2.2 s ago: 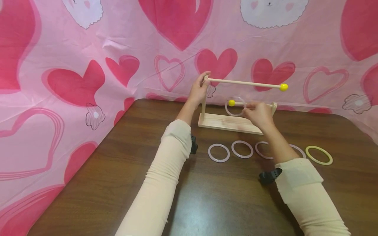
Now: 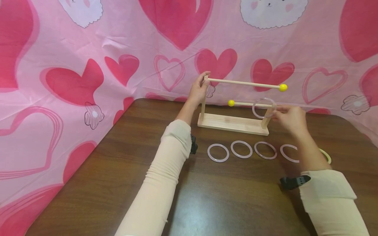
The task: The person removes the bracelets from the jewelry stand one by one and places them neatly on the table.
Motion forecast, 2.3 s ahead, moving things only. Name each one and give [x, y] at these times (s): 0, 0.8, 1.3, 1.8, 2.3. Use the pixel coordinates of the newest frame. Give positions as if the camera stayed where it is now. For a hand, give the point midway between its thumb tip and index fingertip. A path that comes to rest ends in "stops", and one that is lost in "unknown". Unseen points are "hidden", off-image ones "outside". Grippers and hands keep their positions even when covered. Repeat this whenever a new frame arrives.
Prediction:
translucent pale pink bangle: [264, 108] [277, 109] [286, 112] [297, 116] [308, 118]
right hand: [277, 110] [290, 112] [298, 114] [310, 119] [320, 121]

